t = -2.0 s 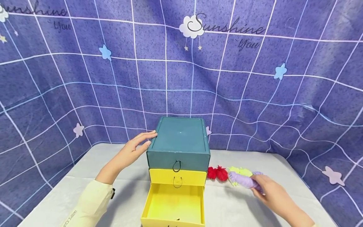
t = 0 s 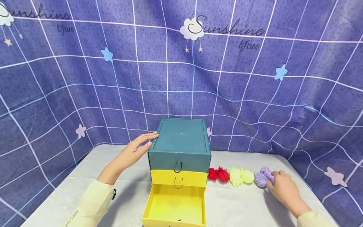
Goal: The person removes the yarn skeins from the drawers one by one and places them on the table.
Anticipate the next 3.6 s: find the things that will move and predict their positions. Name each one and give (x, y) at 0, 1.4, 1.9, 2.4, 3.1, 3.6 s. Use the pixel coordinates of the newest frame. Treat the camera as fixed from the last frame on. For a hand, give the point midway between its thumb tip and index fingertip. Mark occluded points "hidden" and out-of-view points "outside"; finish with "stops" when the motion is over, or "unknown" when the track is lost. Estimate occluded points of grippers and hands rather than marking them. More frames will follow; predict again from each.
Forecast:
yellow plastic drawer: (176, 206) (176, 206) (176, 206) (176, 205) (177, 200) (177, 192)
right hand: (267, 178) (174, 221) outside outside outside (171, 207)

